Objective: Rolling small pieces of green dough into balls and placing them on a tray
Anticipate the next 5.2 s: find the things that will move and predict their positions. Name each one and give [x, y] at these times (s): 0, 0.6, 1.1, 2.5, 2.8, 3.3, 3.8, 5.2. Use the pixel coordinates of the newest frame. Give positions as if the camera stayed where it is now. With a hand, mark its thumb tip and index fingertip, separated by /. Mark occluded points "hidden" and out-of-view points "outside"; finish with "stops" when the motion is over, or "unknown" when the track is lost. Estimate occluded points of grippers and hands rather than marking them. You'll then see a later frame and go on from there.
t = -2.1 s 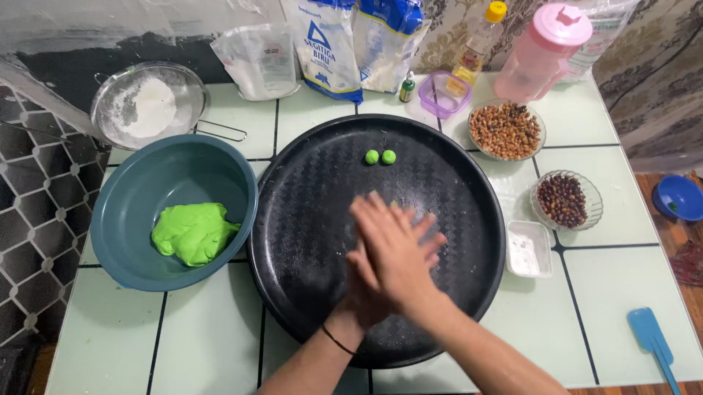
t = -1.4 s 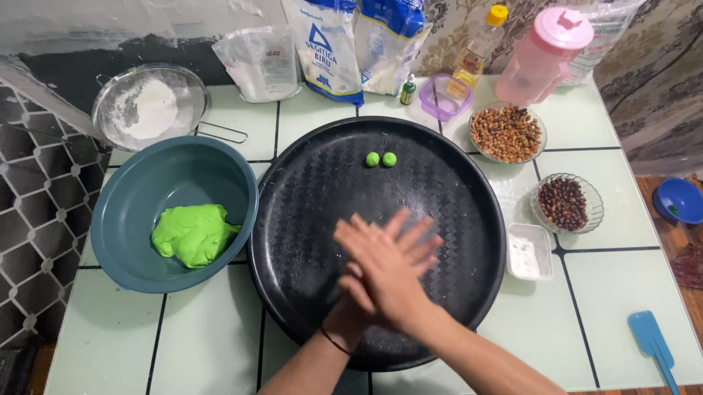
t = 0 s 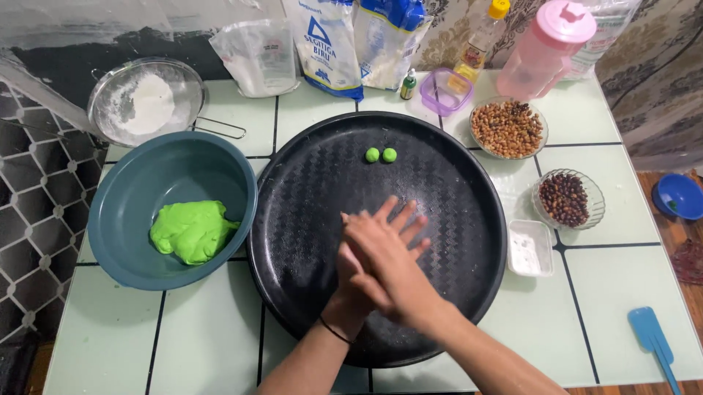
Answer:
small green dough ball: hidden [388, 273] [383, 272] [404, 274] [388, 271] [374, 277] [363, 259] [355, 155]
left hand: [346, 216]/[391, 197] [344, 235]/[401, 201] [339, 214]/[395, 187] [369, 224]/[421, 202] [341, 219]/[395, 194] [334, 224]/[380, 204] [324, 232]/[364, 218] [361, 258]/[377, 255]
right hand: [344, 281]/[344, 226] [394, 267]/[381, 207] [453, 250]/[428, 187] [443, 247]/[453, 199] [428, 242]/[425, 205] [370, 287]/[367, 269] [363, 274]/[356, 265] [362, 163]/[353, 147]

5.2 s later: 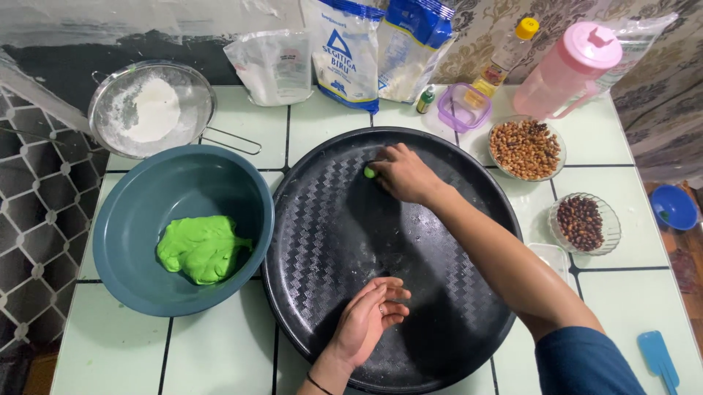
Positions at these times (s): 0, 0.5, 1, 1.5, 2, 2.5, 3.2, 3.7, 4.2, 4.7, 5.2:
large lump of green dough: [200, 248] [200, 248] [200, 248] [200, 248] [200, 248] [200, 248] [189, 247] [185, 244] [187, 242] [193, 243] [197, 248]
left hand: [385, 288]/[400, 283] [386, 288]/[401, 284] [385, 288]/[400, 284] [374, 279]/[391, 268] [356, 241]/[363, 272] [179, 242]/[180, 225] [194, 248]/[195, 224] [208, 252]/[221, 223] [202, 248]/[207, 222] [213, 238]/[225, 229] [273, 242]/[274, 219]
right hand: [380, 181]/[369, 165] [407, 183]/[409, 160] [398, 186]/[399, 160] [385, 230]/[378, 213] [416, 310]/[402, 298] [280, 301]/[272, 294] [231, 238]/[235, 236] [213, 236]/[207, 228] [211, 233]/[207, 226] [230, 243]/[229, 237] [369, 244]/[353, 218]

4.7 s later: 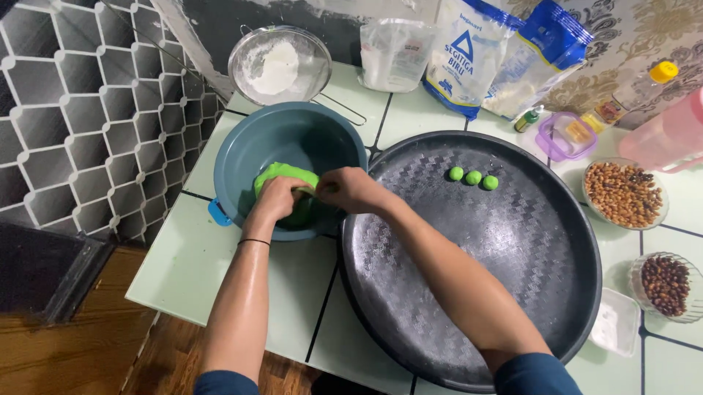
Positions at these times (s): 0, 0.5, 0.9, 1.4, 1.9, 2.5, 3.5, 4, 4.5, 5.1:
small piece of green dough: hidden [441, 235] [489, 276] [504, 276] [487, 296] hidden [464, 261] [466, 235] [480, 246] hidden
left hand: [299, 191]/[310, 187] [370, 202]/[377, 182] [493, 279]/[503, 275] [489, 286]/[497, 248] [480, 249]/[512, 245] [477, 257]/[505, 264] [476, 248]/[480, 230] [452, 202]/[486, 202] [468, 209]/[502, 208] [445, 242]/[497, 230]
right hand: [320, 197]/[319, 192] [459, 229]/[445, 204] [528, 262]/[509, 237] [511, 283]/[515, 266] [548, 289]/[548, 260] [492, 301]/[499, 243] [570, 162]/[575, 149] [571, 122]/[566, 141] [507, 289]/[507, 257] [452, 343]/[446, 271]

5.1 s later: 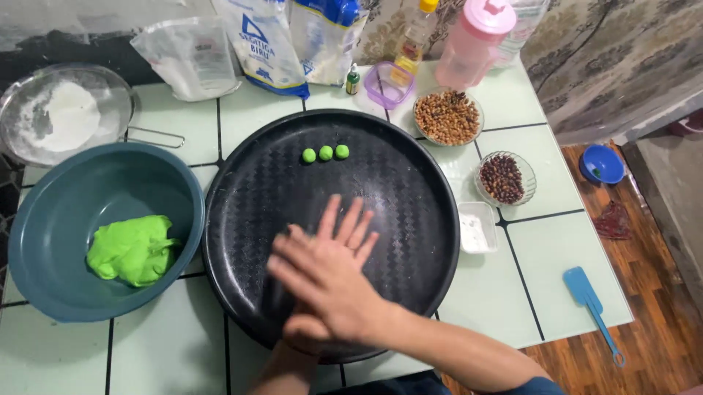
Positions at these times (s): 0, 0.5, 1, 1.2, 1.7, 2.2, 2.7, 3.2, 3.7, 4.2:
left hand: [291, 230]/[335, 196] [335, 257]/[327, 219] [308, 227]/[354, 204] [326, 254]/[318, 215] [297, 216]/[343, 194] [341, 226]/[350, 198] [291, 179]/[329, 164] [293, 180]/[324, 165] [293, 186]/[338, 172] [317, 218]/[341, 193]
right hand: [291, 334]/[271, 265] [299, 332]/[281, 268] [292, 334]/[274, 272] [308, 306]/[291, 249] [310, 313]/[298, 253] [314, 271]/[309, 223] [310, 241]/[304, 200] [327, 196]/[322, 166] [299, 260]/[293, 213] [317, 248]/[313, 207]

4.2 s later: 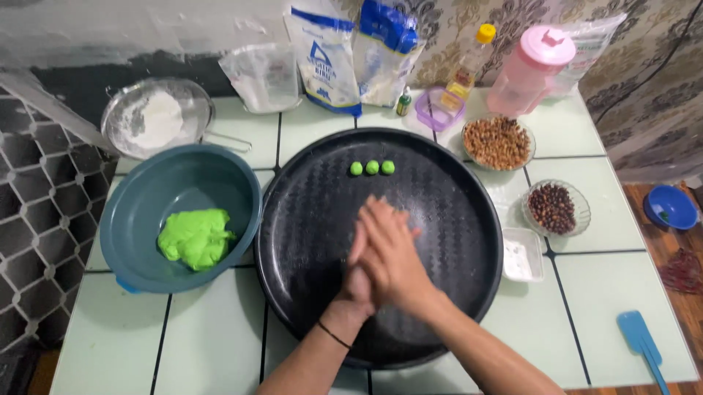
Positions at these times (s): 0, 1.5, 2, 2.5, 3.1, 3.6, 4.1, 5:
small piece of green dough: hidden [387, 245] [395, 257] [401, 259] [393, 234] [390, 243] [387, 239] [389, 261]
left hand: [362, 226]/[386, 205] [375, 236]/[388, 222] [398, 264]/[393, 259] [392, 267]/[396, 260] [386, 227]/[387, 234] [385, 236]/[386, 235] [389, 239]/[384, 241] [391, 258]/[386, 253]
right hand: [361, 252]/[360, 214] [381, 259]/[383, 230] [403, 263]/[399, 253] [407, 264]/[404, 252] [396, 239]/[396, 231] [396, 241]/[397, 227] [394, 240]/[392, 227] [399, 252]/[395, 238]

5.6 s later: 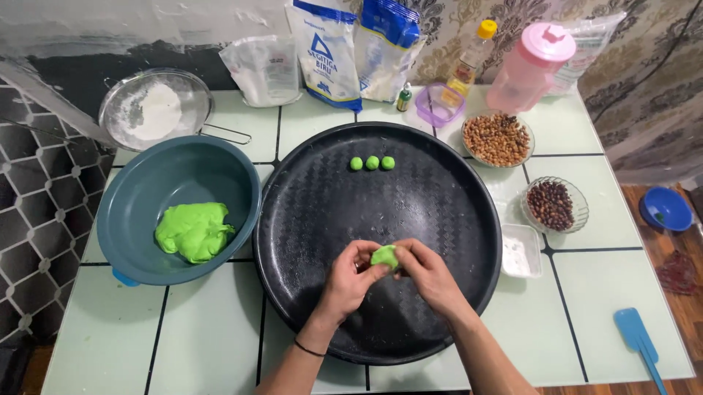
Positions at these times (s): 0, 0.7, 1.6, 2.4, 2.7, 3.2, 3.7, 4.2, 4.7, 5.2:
small piece of green dough: [384, 257] [385, 258] [383, 242] [388, 240] [389, 227] [392, 237] [386, 204] [411, 226] [409, 229] [408, 237]
left hand: [391, 266]/[381, 247] [382, 254]/[383, 254] [383, 243]/[380, 238] [393, 241]/[388, 226] [387, 231]/[386, 223] [371, 236]/[378, 223] [366, 217]/[376, 198] [395, 231]/[390, 208] [401, 235]/[399, 211] [401, 245]/[397, 224]
right hand: [397, 250]/[386, 251] [396, 250]/[392, 247] [389, 253]/[392, 222] [391, 245]/[386, 237] [403, 227]/[394, 220] [418, 236]/[410, 234] [386, 234]/[392, 202] [415, 232]/[411, 210] [421, 224]/[420, 208] [415, 230]/[420, 214]

